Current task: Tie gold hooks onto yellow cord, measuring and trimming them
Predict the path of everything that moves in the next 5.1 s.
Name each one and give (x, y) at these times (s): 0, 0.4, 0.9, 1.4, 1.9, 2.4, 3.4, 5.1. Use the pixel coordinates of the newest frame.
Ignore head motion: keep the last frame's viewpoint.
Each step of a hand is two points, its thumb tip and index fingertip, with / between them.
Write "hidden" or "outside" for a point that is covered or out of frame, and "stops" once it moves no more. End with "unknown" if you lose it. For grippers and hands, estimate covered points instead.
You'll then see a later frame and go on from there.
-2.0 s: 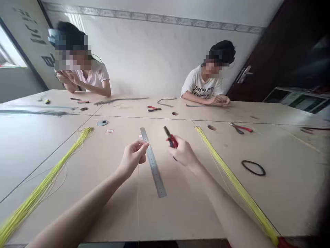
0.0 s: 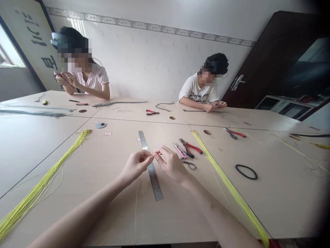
gold hook on yellow cord: (154, 155) (154, 153) (154, 152) (154, 154) (155, 156) (154, 153) (154, 154) (145, 140)
left hand: (156, 154)/(153, 162) (155, 153)/(152, 161) (155, 153)/(153, 160) (154, 152)/(152, 160) (156, 154)/(153, 161) (154, 152)/(152, 159) (154, 153)/(152, 161) (145, 140)/(144, 147)

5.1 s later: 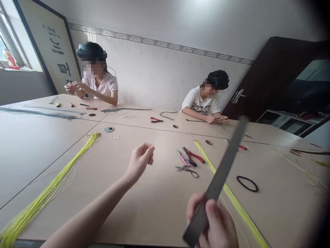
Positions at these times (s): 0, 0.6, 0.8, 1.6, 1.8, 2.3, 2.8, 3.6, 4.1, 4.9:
steel ruler: hidden (205, 156) (197, 158) (187, 159) (187, 160) (189, 160) (187, 160) (183, 161) (180, 164) (180, 163)
gold hook on yellow cord: (153, 146) (158, 160) (158, 159) (161, 164) (161, 164) (162, 167) (161, 165) (160, 165) stops
left hand: (154, 146)/(152, 152) (158, 159)/(159, 167) (159, 159)/(159, 168) (162, 163)/(159, 172) (162, 164)/(160, 174) (164, 168)/(161, 174) (165, 164)/(159, 174) (163, 169)/(156, 173) (161, 168)/(153, 172) (159, 169)/(153, 172)

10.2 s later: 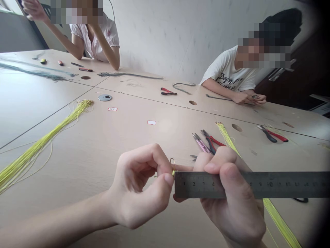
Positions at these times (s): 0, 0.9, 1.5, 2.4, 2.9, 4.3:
steel ruler: (256, 185) (256, 184) (256, 185) (265, 183) (220, 120) (198, 126)
gold hook on yellow cord: (173, 169) (173, 169) (173, 170) (174, 168) (173, 154) (169, 152)
left hand: (177, 174)/(164, 188) (183, 183)/(164, 187) (182, 181)/(163, 187) (177, 177)/(164, 183) (172, 160)/(168, 168) (161, 158)/(161, 168)
right hand: (225, 163)/(214, 176) (226, 164)/(213, 178) (225, 164)/(216, 180) (229, 157)/(220, 180) (181, 147)/(169, 153) (170, 149)/(169, 164)

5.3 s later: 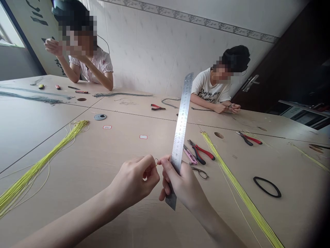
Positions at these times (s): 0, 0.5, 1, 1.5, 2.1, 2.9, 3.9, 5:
steel ruler: (179, 140) (179, 139) (192, 118) (184, 118) (176, 123) (181, 137) (219, 188) (222, 169)
gold hook on yellow cord: (157, 163) (157, 163) (156, 163) (156, 163) (158, 162) (158, 160) (158, 164) (150, 158)
left hand: (150, 168)/(150, 177) (152, 167)/(150, 176) (154, 166)/(150, 173) (155, 167)/(151, 174) (160, 163)/(155, 176) (157, 162)/(154, 172) (155, 168)/(151, 180) (150, 162)/(146, 173)
right hand: (160, 157)/(157, 167) (158, 161)/(157, 168) (158, 161)/(158, 163) (159, 162)/(157, 170) (160, 161)/(159, 169) (165, 155)/(164, 163) (193, 177)/(200, 177) (166, 177)/(170, 168)

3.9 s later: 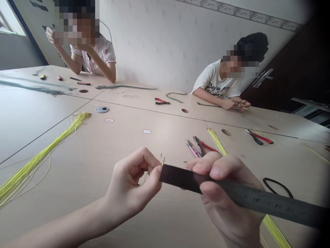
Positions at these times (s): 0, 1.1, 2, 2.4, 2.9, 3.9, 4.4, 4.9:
steel ruler: (245, 197) (243, 172) (250, 175) (247, 181) (243, 180) (242, 181) stops
gold hook on yellow cord: (163, 161) (155, 154) (164, 165) (165, 170) (166, 174) stops
left hand: (160, 166)/(156, 178) (154, 159)/(150, 170) (162, 169)/(155, 182) (163, 173)/(155, 188) (165, 181)/(155, 193) (166, 180)/(158, 194) (166, 179)/(156, 195) (165, 180)/(152, 194)
right hand: (208, 181)/(218, 180) (173, 177)/(177, 166) (201, 159)/(194, 176) (206, 163)/(197, 178) (208, 164)/(200, 179) stops

